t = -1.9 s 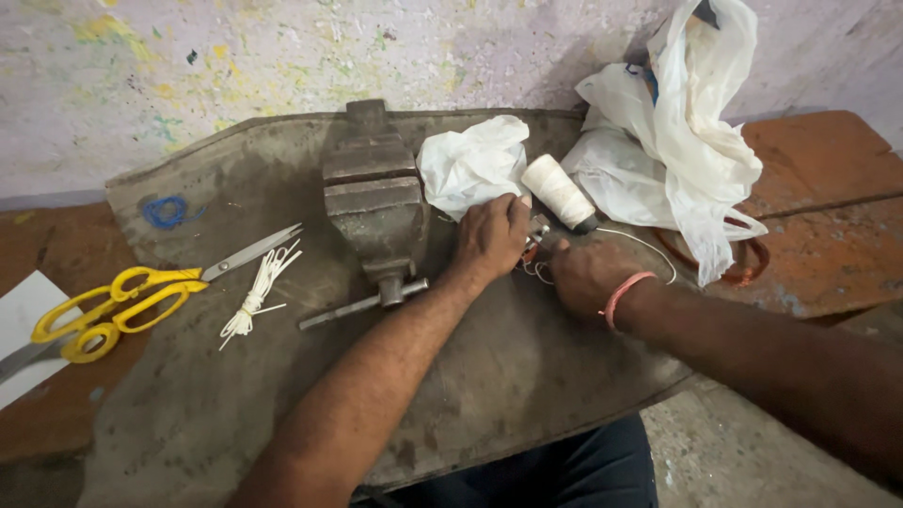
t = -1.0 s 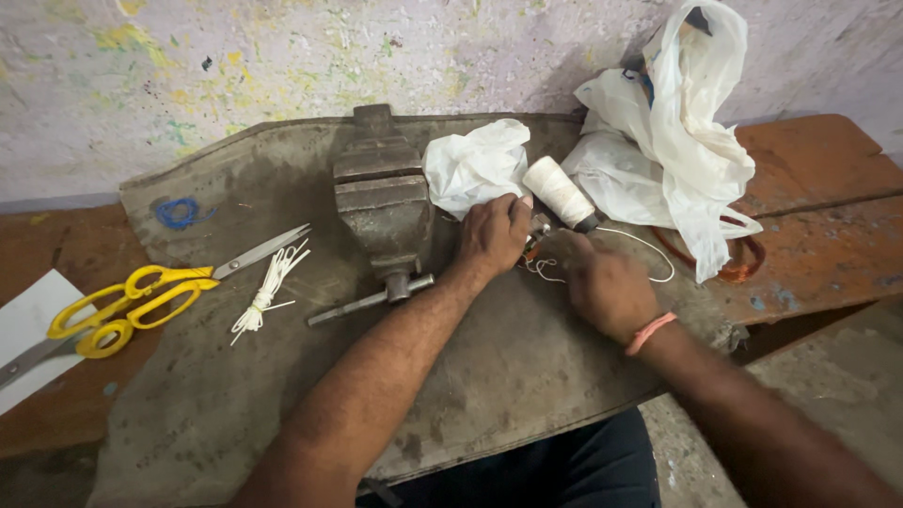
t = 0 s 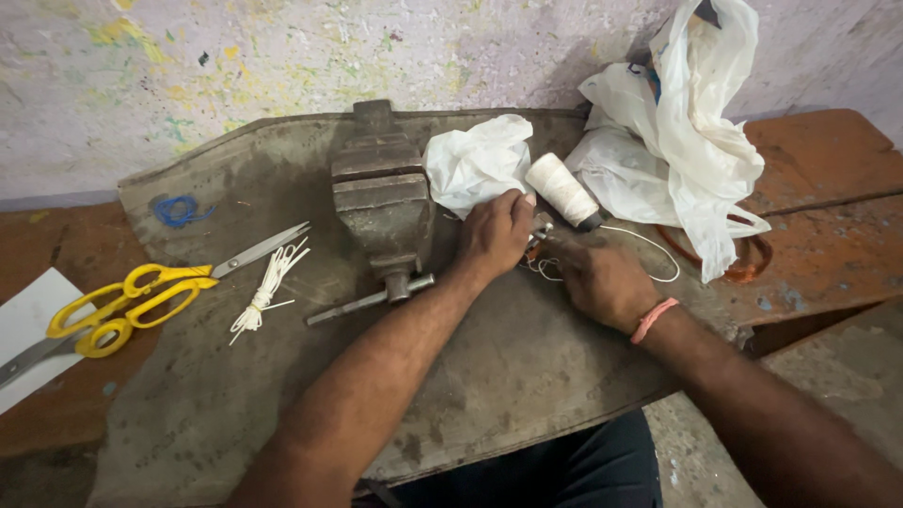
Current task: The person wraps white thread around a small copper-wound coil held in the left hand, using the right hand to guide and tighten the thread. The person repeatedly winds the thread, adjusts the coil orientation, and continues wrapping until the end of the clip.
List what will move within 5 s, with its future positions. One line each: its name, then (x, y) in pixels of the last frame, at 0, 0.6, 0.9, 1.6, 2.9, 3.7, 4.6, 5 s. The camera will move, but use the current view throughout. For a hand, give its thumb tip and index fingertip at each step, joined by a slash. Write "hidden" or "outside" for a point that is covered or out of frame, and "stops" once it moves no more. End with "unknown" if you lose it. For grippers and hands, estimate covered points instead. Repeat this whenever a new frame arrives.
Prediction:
screwdriver with yellow-green handle: (552, 241) (548, 244) (547, 247) (606, 208) (628, 228) (621, 224) (552, 243) (554, 244)
right hand: (564, 267)/(546, 245) (567, 274)/(549, 247) (564, 274)/(548, 249) (568, 250)/(577, 220) (543, 240)/(547, 241) (630, 237)/(636, 221) (565, 265)/(561, 248) (568, 261)/(563, 246)

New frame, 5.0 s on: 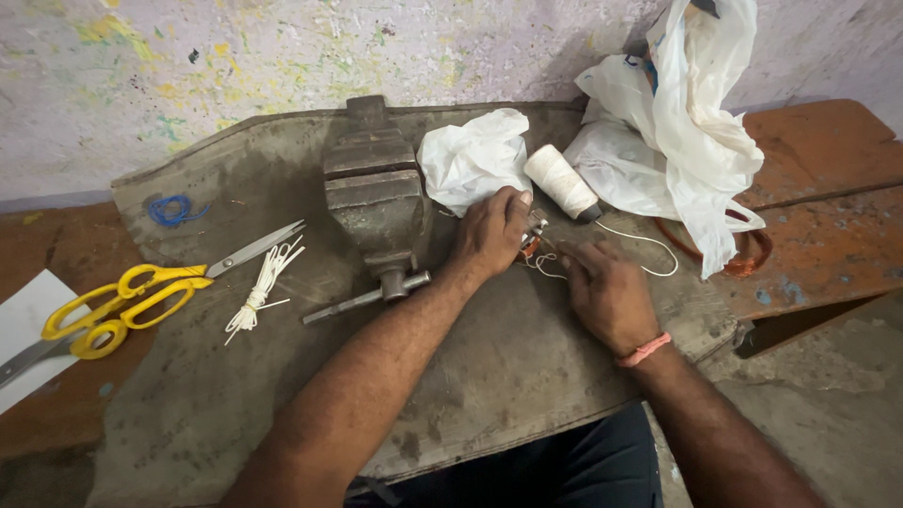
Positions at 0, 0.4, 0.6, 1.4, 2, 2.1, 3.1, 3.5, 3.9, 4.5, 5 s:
screwdriver with yellow-green handle: (552, 246) (553, 245) (553, 245) (550, 250) (550, 241) (548, 242) (552, 256) (634, 256) stops
left hand: (524, 193)/(521, 206) (526, 194)/(521, 206) (525, 194)/(521, 205) (525, 195)/(524, 200) (524, 195)/(522, 205) (524, 195)/(522, 203) (523, 193)/(520, 206) (517, 190)/(519, 201) (509, 198)/(517, 192) (511, 204)/(519, 193) (511, 209)/(520, 198)
right hand: (567, 261)/(562, 245) (570, 260)/(566, 245) (567, 259)/(564, 243) (565, 270)/(561, 254) (577, 264)/(577, 238) (576, 264)/(574, 234) (585, 286)/(576, 249) (565, 254)/(577, 220) (535, 241)/(541, 220) (537, 235)/(539, 225) (539, 233)/(542, 224)

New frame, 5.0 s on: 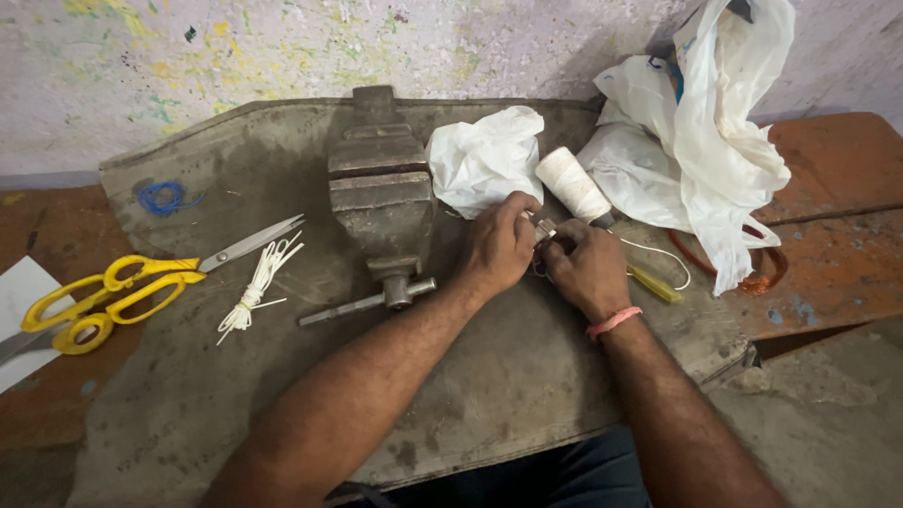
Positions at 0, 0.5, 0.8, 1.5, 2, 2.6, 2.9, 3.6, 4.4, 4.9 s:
left hand: (523, 219)/(532, 208) (526, 214)/(535, 203) (532, 212)/(537, 205) (531, 208)/(534, 209) (546, 227)/(537, 199) (563, 225)/(537, 211) (554, 214)/(535, 223) (552, 213)/(538, 224) (547, 224)/(538, 208) (533, 224)/(537, 193)
right hand: (551, 246)/(554, 236) (550, 243)/(552, 241) (550, 248)/(551, 250) (570, 257)/(578, 232) (611, 288)/(620, 273) (584, 277)/(570, 248) (587, 275)/(566, 245) (576, 291)/(560, 254) (594, 305)/(588, 265) (618, 275)/(637, 249)

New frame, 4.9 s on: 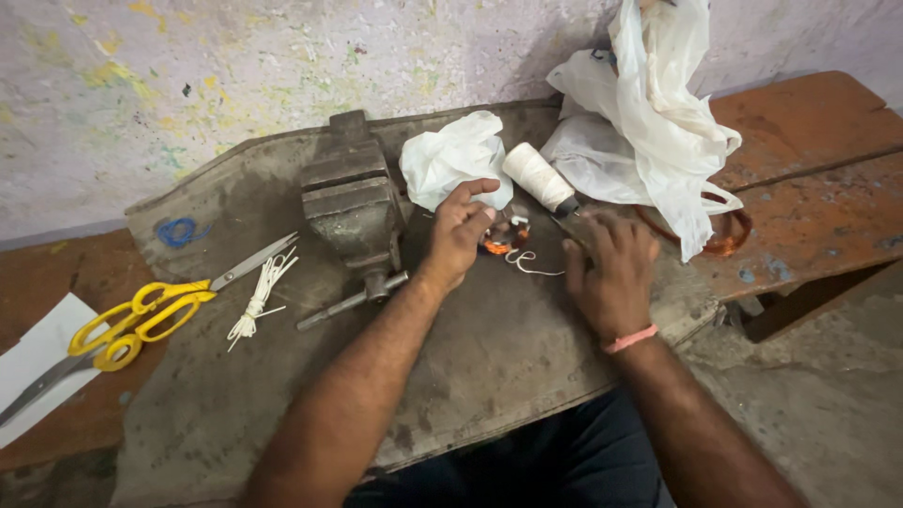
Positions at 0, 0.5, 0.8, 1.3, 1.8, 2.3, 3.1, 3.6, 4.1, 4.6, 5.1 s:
small metal stator with copper coil: (504, 231) (517, 214) (520, 216) (550, 216) (540, 240) (538, 246) (537, 251) (539, 245) (539, 247) (537, 233) (522, 229)
left hand: (495, 212)/(497, 185) (507, 215)/(501, 181) (510, 221)/(505, 184) (537, 242)/(538, 195) (518, 223)/(521, 195) (520, 233)/(521, 210) (517, 235)/(516, 219) (513, 223)/(517, 215) (518, 232)/(516, 224) (507, 214)/(507, 212) (509, 216)/(513, 180)
right hand: (572, 247)/(583, 220) (532, 220)/(549, 210) (533, 221)/(543, 218) (553, 226)/(553, 184) (534, 231)/(526, 214) (533, 240)/(525, 222) (535, 242)/(526, 232) (543, 240)/(528, 229) (534, 239)/(524, 229) (552, 226)/(541, 209) (537, 226)/(545, 198)

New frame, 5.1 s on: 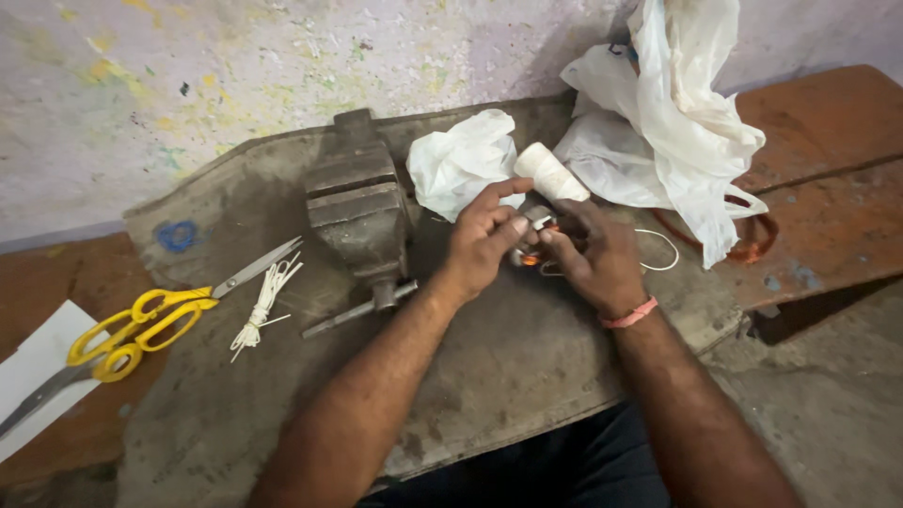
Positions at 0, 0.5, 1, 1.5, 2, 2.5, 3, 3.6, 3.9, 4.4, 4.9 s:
small metal stator with copper coil: (536, 234) (512, 231) (527, 219) (523, 217) (527, 216) (530, 214) (535, 212) stops
left hand: (523, 221)/(528, 183) (508, 209)/(507, 183) (521, 227)/(510, 188) (515, 214)/(511, 176) (515, 226)/(502, 174) (517, 227)/(516, 205) (518, 227)/(521, 208) stops
right hand: (552, 232)/(561, 202) (522, 277)/(520, 251) (530, 253)/(529, 236) (527, 244)/(530, 229) (533, 235)/(533, 225) (541, 225)/(540, 214) (531, 234)/(539, 210) stops

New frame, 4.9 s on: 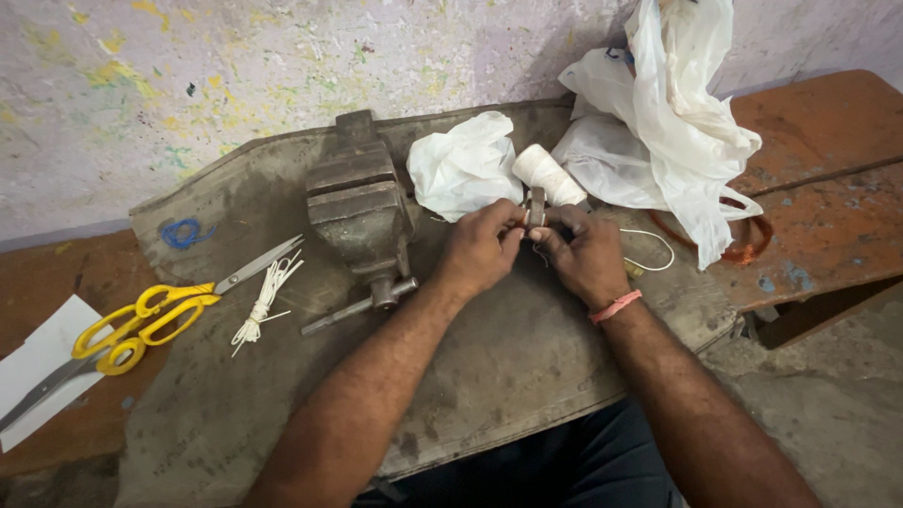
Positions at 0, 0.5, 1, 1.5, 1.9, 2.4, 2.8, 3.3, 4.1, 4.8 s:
left hand: (522, 232)/(520, 215) (522, 229)/(517, 214) (521, 228)/(519, 216) (523, 229)/(523, 204) (522, 227)/(520, 206) (524, 230)/(518, 206) (525, 232)/(519, 197) (518, 236)/(518, 182) (518, 229)/(518, 221) (528, 222)/(514, 219)

